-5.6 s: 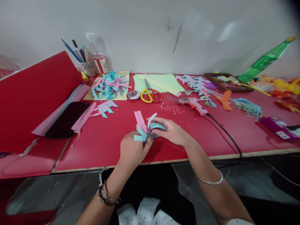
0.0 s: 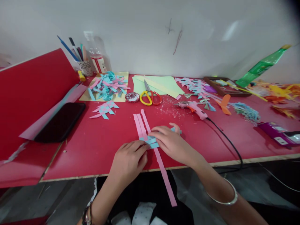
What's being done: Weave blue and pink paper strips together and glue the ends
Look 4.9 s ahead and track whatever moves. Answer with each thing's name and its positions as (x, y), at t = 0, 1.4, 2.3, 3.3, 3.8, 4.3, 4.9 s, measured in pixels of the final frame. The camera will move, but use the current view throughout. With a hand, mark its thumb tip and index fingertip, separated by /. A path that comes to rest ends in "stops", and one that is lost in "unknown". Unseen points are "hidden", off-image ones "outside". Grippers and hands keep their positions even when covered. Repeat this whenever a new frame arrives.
long pink paper strip: (158, 157) (159, 154) (157, 164) (161, 162) stops
left hand: (143, 153)/(149, 148) (144, 152)/(149, 147) (144, 151)/(150, 147) (144, 151)/(150, 148) (144, 152)/(150, 148) (148, 149)/(150, 147) (152, 150)/(149, 148)
right hand: (160, 137)/(149, 136) (168, 172)/(156, 158) (164, 169)/(156, 168) (154, 140)/(146, 131) (163, 143)/(160, 138) (167, 141)/(164, 140) (165, 134)/(159, 138)

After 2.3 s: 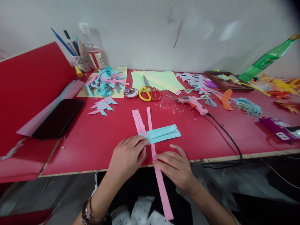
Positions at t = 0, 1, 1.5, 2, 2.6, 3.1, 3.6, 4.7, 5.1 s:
left hand: (143, 147)/(148, 143) (142, 147)/(149, 143) (143, 147)/(148, 144) (146, 145)/(148, 143) (151, 146)/(147, 144) (146, 137)/(144, 141) (146, 136)/(145, 141) (147, 135)/(142, 141) (143, 136)/(142, 141)
right hand: (162, 164)/(154, 164) (153, 136)/(144, 127) (162, 139)/(159, 134) (165, 137)/(163, 136) (164, 129)/(158, 134) (159, 133)/(154, 128) (155, 133)/(153, 130) (154, 123)/(151, 127) (149, 130)/(144, 131)

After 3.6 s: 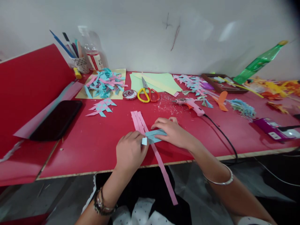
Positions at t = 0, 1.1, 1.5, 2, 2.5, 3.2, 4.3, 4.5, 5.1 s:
blue and pink paper strip weave: (150, 136) (148, 134) (147, 136) (148, 135) (146, 135) (142, 134) (142, 135) (142, 136) (147, 136)
long pink paper strip: (158, 157) (158, 157) (158, 157) (158, 157) (155, 145) (147, 132) (145, 127) (145, 126) (145, 124)
left hand: (145, 137)/(144, 142) (145, 136)/(141, 142) (142, 137)/(141, 142) (141, 135)/(138, 142) (141, 135)/(138, 141) (141, 135)/(139, 140) (142, 136)/(140, 140) (145, 138)/(141, 140) (143, 156)/(147, 145)
right hand: (154, 134)/(152, 131) (153, 125)/(150, 128) (148, 131)/(143, 132) (167, 168)/(157, 155) (155, 143)/(154, 147) (155, 146)/(149, 140) (153, 144)/(147, 137) (152, 144)/(148, 137) (153, 143)/(150, 140)

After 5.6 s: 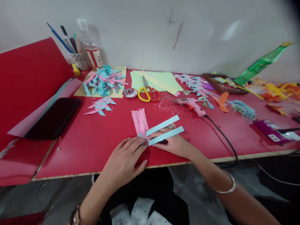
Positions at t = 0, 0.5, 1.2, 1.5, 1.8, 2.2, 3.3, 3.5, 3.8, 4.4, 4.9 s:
left hand: (144, 158)/(148, 146) (150, 160)/(152, 145) (150, 160)/(153, 146) (150, 160)/(155, 146) (151, 160)/(154, 145) (152, 165)/(153, 147) (152, 166)/(150, 144) (151, 165)/(150, 144) (149, 165)/(149, 144) (150, 166)/(149, 144) (150, 169)/(153, 149)
right hand: (154, 144)/(149, 140) (171, 129)/(174, 133) (151, 132)/(151, 131) (152, 132)/(151, 132) (153, 133)/(151, 133) (153, 136)/(151, 136) (155, 119)/(147, 117) (152, 121)/(143, 119) (149, 117)/(142, 112) (145, 112)/(141, 108) (148, 123)/(141, 117)

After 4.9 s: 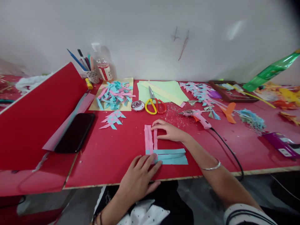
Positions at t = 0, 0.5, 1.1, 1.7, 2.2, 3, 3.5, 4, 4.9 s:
left hand: (159, 182)/(161, 162) (160, 182)/(162, 162) (159, 181)/(161, 161) (153, 173)/(154, 160) (150, 164)/(150, 150) (150, 164)/(151, 155) (150, 163)/(154, 160) (150, 162)/(156, 160) (159, 165)/(155, 161)
right hand: (156, 137)/(150, 131) (152, 131)/(150, 126) (151, 131)/(149, 125) (157, 162)/(153, 145) (155, 163)/(153, 150) (157, 163)/(155, 154) (158, 160)/(154, 152) (157, 139)/(151, 134) (169, 156)/(165, 156)

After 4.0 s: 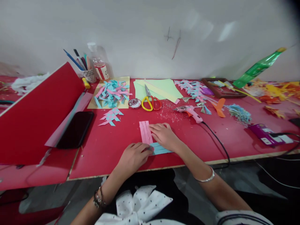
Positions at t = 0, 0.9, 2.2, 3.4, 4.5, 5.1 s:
pink hot glue gun: (190, 110) (190, 110) (186, 131) (180, 141) (196, 141) (195, 141)
left hand: (146, 154)/(152, 152) (155, 156)/(151, 153) (148, 150)/(150, 154) stops
right hand: (152, 133)/(147, 129) (164, 147)/(160, 148) (183, 143)/(187, 133) (182, 150)/(180, 141) (195, 151)/(197, 140) (195, 152)/(196, 139)

